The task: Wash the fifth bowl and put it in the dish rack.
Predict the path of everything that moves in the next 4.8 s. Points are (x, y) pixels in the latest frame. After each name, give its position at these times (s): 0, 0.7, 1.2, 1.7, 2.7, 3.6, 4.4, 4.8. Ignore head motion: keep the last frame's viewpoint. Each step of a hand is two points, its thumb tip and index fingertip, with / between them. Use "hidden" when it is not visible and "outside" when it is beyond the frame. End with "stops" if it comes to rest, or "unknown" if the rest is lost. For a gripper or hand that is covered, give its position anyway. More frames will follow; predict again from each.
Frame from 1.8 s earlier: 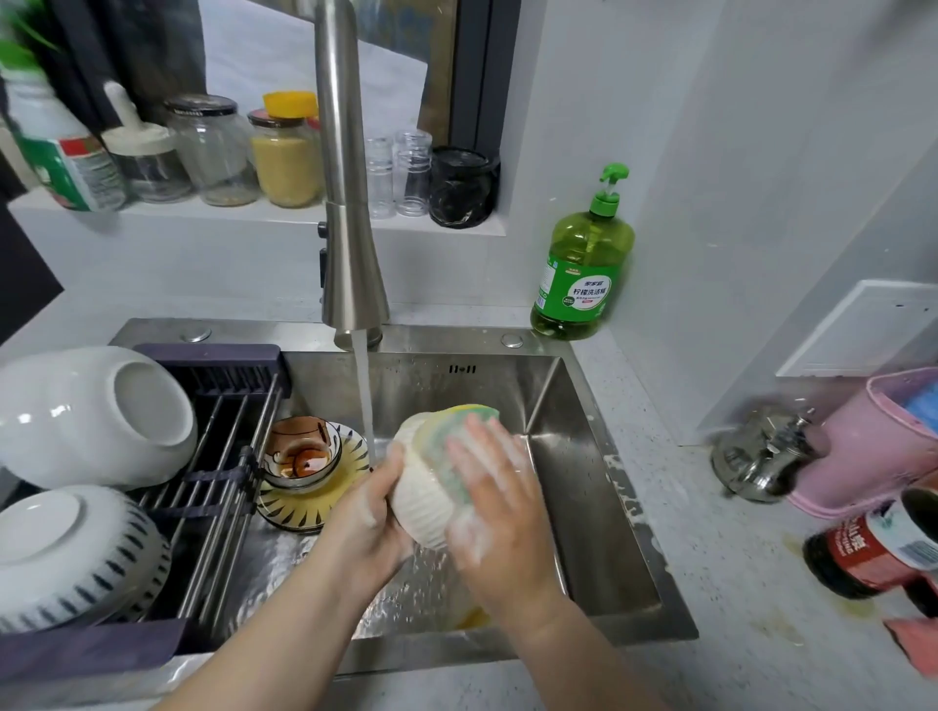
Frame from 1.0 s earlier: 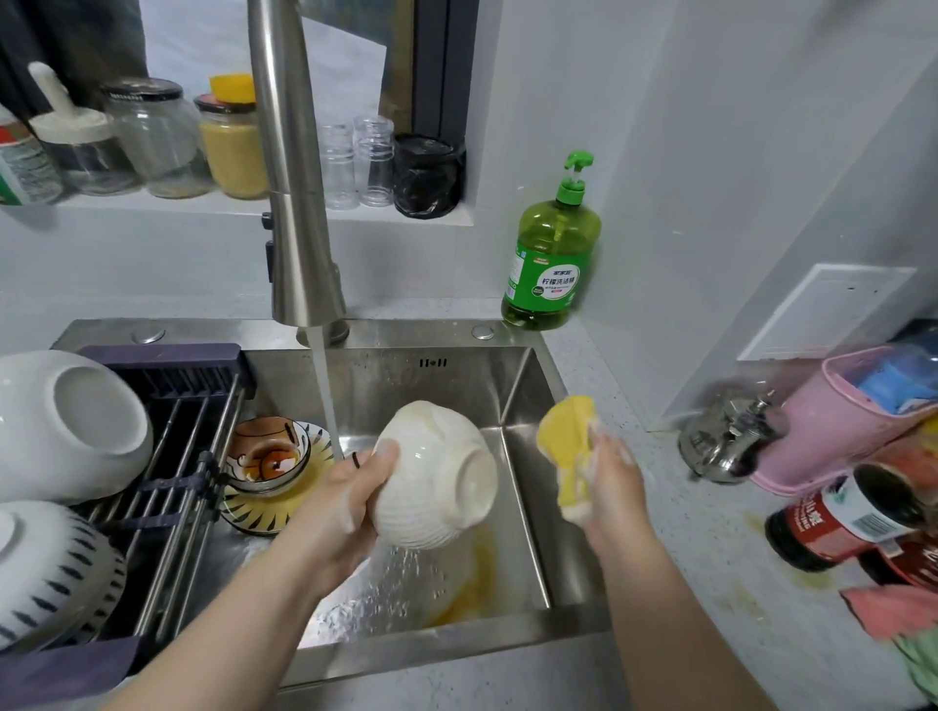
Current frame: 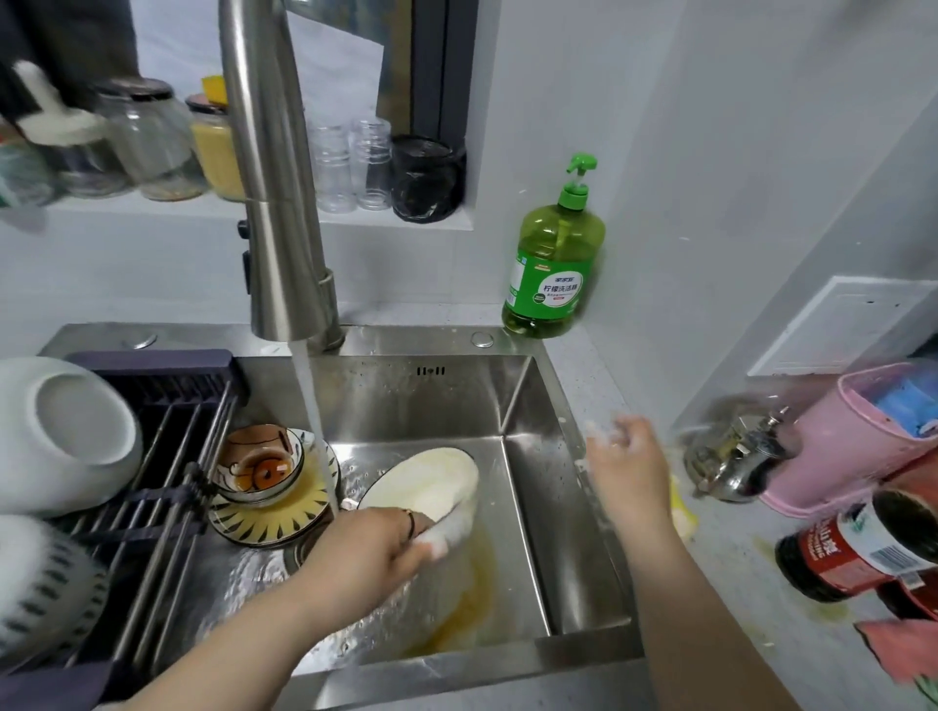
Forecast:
white ribbed bowl with dark rim: (419, 501) (361, 478) (332, 477) (329, 462) (337, 498) (332, 498) (358, 512) (371, 486)
left hand: (445, 528)/(405, 553) (339, 522)/(277, 471) (285, 505)/(289, 494) (301, 500)/(301, 479) (292, 539)/(306, 524) (292, 538)/(306, 528) (341, 538)/(337, 536) (395, 503)/(374, 479)
right hand: (585, 424)/(592, 417) (375, 519)/(371, 498) (363, 498)/(363, 497) (352, 497)/(349, 491) (383, 512)/(368, 490) (373, 497)/(370, 479) (366, 569)/(363, 574) (367, 524)/(363, 551)

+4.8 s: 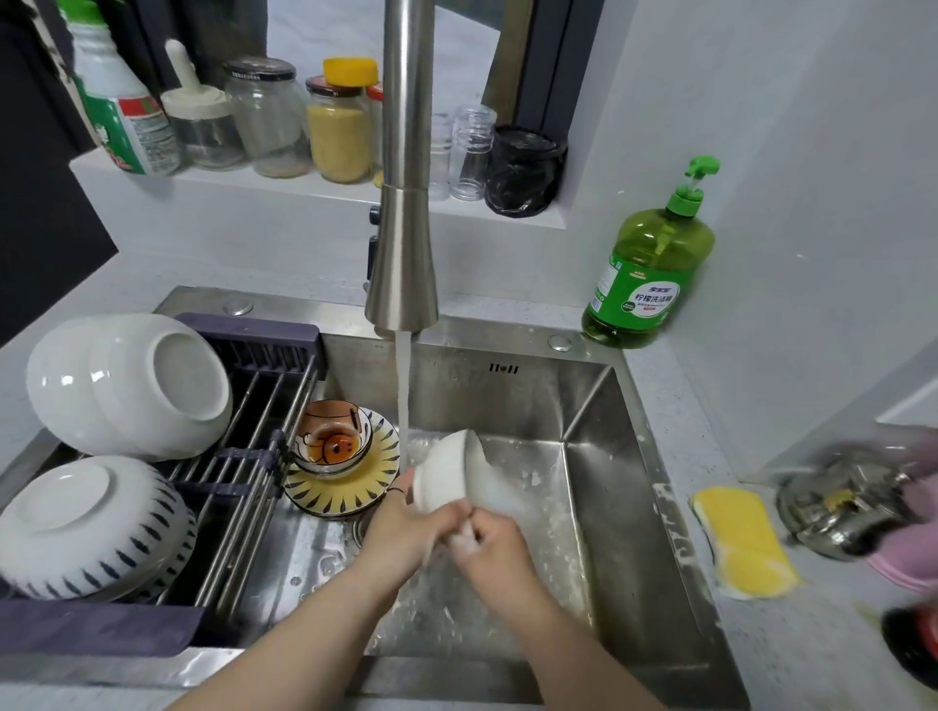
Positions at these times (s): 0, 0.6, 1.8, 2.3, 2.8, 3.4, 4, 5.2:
white ribbed bowl with dark rim: (447, 481) (424, 476) (395, 450) (390, 454) (382, 471) (400, 484) (393, 497) (378, 453)
left hand: (470, 502)/(448, 474) (459, 531)/(411, 453) (373, 457)/(388, 474) (374, 470)/(390, 484) (355, 492)/(375, 482) (385, 498)/(394, 507) (355, 475)/(390, 501) (335, 404)/(343, 412)
right hand: (440, 518)/(437, 546) (414, 458)/(401, 456) (378, 510)/(371, 490) (351, 538)/(349, 517) (366, 588)/(378, 537) (360, 563)/(368, 494) (381, 546)/(367, 534) (384, 380)/(370, 394)

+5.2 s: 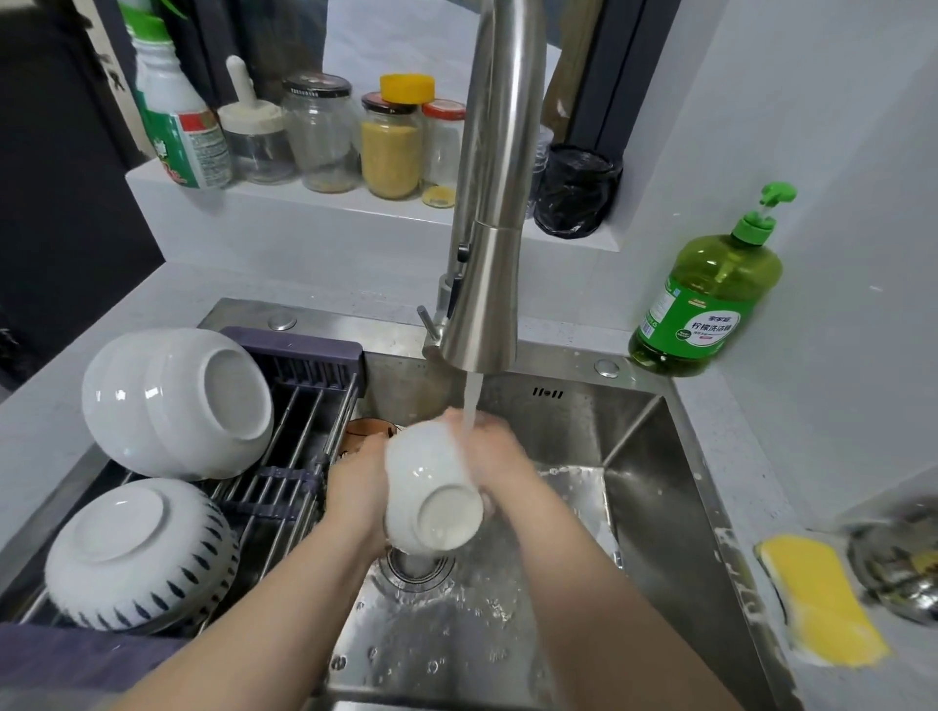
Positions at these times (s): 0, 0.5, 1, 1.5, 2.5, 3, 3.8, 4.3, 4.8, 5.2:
white ribbed bowl with dark rim: (432, 488) (443, 472) (457, 525) (479, 478) (485, 484) (481, 494) (476, 488) (451, 486) stops
left hand: (389, 433)/(399, 445) (393, 443)/(401, 445) (469, 418)/(461, 446) (445, 422)/(459, 436) (492, 480)/(486, 416) (487, 455)/(483, 423) (452, 465)/(455, 426) (430, 484)/(463, 480) (450, 515)/(440, 520) (448, 531)/(446, 533)
right hand: (440, 411)/(423, 423) (497, 457)/(469, 464) (479, 438)/(463, 459) (530, 451)/(522, 459) (519, 457)/(514, 460) (505, 464)/(497, 469) (532, 445)/(508, 462) (409, 502)/(453, 525) (416, 569)/(407, 576) (415, 529)/(410, 496)

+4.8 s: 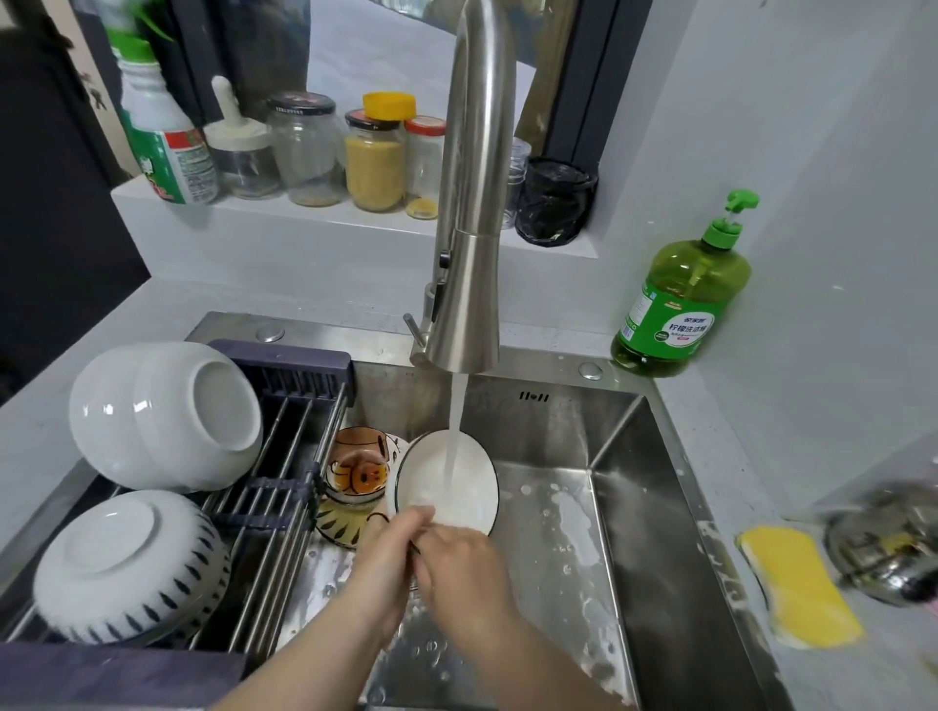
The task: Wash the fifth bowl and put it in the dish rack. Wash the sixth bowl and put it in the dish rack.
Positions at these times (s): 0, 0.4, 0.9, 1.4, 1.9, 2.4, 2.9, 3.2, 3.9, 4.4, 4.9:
white ribbed bowl with dark rim: (444, 487) (442, 494) (428, 516) (414, 516) (370, 526) (362, 539) (116, 509) (103, 536) (113, 556) stops
left hand: (440, 515)/(431, 522) (438, 531)/(437, 534) (411, 511)/(421, 524) (373, 503)/(395, 512) (376, 518)/(363, 485) (310, 485)/(344, 494) (101, 470)/(73, 456) (61, 498)/(56, 490) (59, 521)/(42, 503) (312, 510)/(299, 452) (323, 507)/(300, 452)
right hand: (408, 569)/(399, 578) (406, 531)/(401, 499) (400, 611)/(389, 599) (397, 604)/(398, 608) (368, 521)/(370, 510) (365, 513)/(361, 504) (154, 466)/(187, 432) (130, 491)/(155, 461) (136, 507)/(189, 475) (447, 512)/(427, 520) (415, 465)/(417, 478)

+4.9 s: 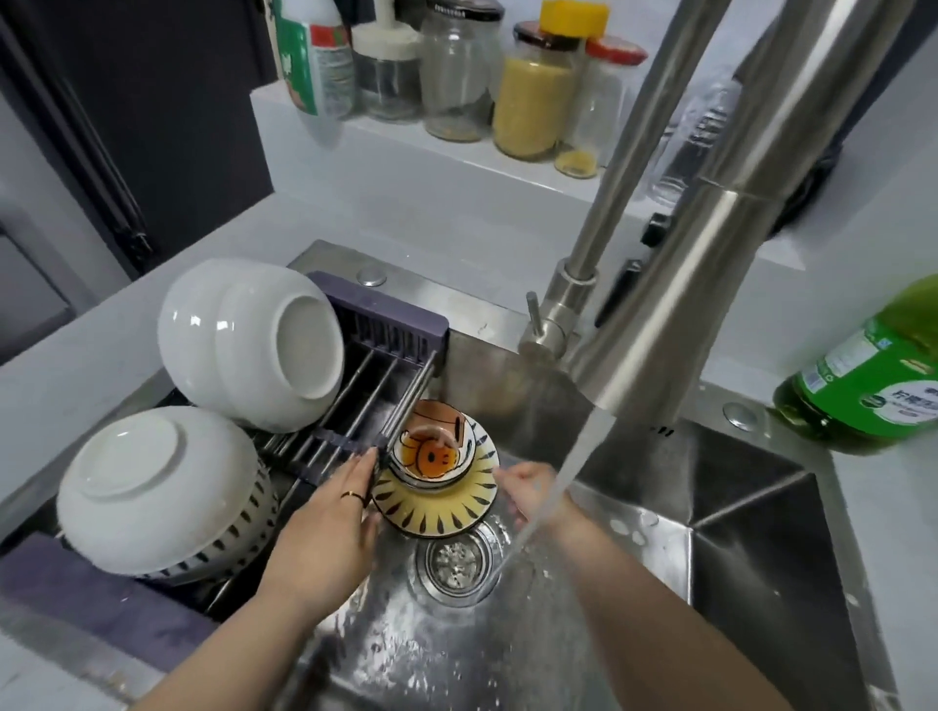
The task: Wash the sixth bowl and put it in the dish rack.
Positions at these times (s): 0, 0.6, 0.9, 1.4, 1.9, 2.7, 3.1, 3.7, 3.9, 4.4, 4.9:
yellow and green sponge: outside outside outside outside outside outside outside (620, 589) (607, 591) (602, 561) (595, 546)
white and brown cartoon dog bowl: (432, 443) (433, 446) (465, 441) (626, 543) (723, 635) (718, 679) (689, 670) (649, 671) (626, 648) (634, 658) (634, 640)
left hand: (382, 494)/(372, 423) (382, 494)/(370, 417) (384, 499)/(372, 421) (385, 515)/(372, 428) (392, 543)/(392, 469) (667, 654)/(686, 684) (638, 646)/(659, 674) (592, 628)/(617, 663) (569, 610)/(594, 652) (600, 658)/(597, 684) (578, 638)/(612, 673)
right hand: (492, 468)/(491, 486) (473, 465)/(472, 474) (494, 463)/(494, 478) (676, 548)/(675, 568) (796, 649)/outside outside outside (698, 665)/(702, 566) (715, 685)/(740, 594) (598, 635)/(601, 563) (597, 622)/(603, 567)

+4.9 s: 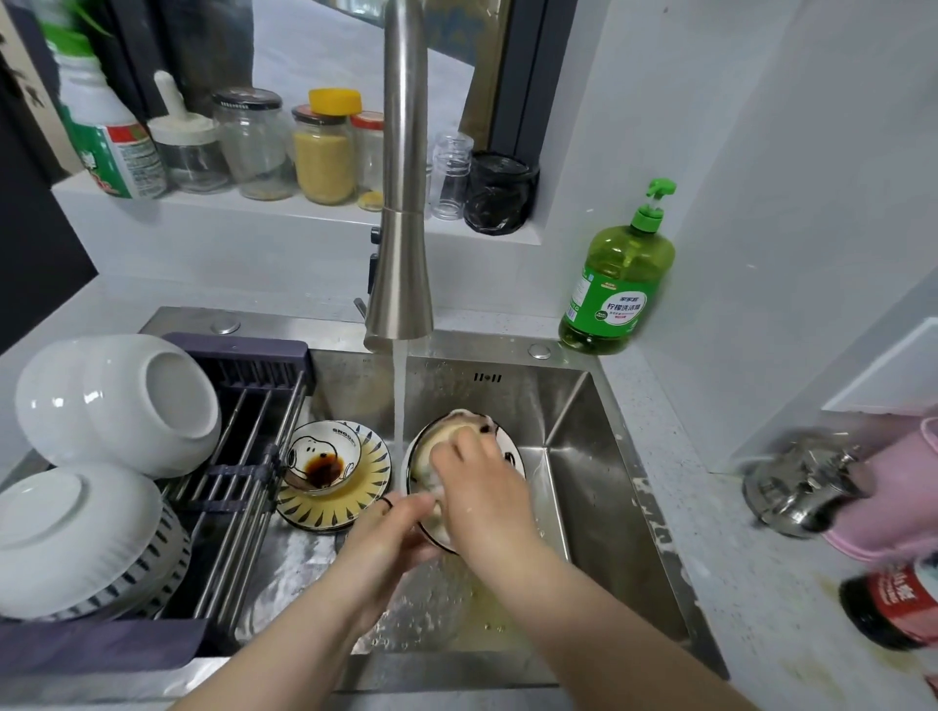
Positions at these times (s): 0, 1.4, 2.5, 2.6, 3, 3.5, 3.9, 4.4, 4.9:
yellow and green sponge: (448, 457) (446, 504) (456, 486) (461, 502) (547, 530) (557, 531) (445, 435) (489, 443) (528, 472)
white and brown cartoon dog bowl: (463, 482) (466, 504) (437, 490) (434, 490) (473, 498) (471, 525) (451, 495) (459, 493) (469, 458)
left hand: (431, 497)/(454, 505) (431, 504)/(451, 511) (445, 521)/(438, 487) (455, 531)/(428, 472) (429, 505)/(419, 482) (432, 449)/(455, 473) (430, 455)/(418, 484) (429, 433)/(408, 478) (407, 399)/(424, 416)
right hand: (439, 482)/(434, 447) (435, 507)/(422, 492) (449, 459)/(454, 459) (422, 452)/(429, 456) (489, 512)/(447, 468) (513, 499)/(462, 483) (442, 467)/(426, 437) (495, 463)/(485, 411) (517, 450)/(505, 423)

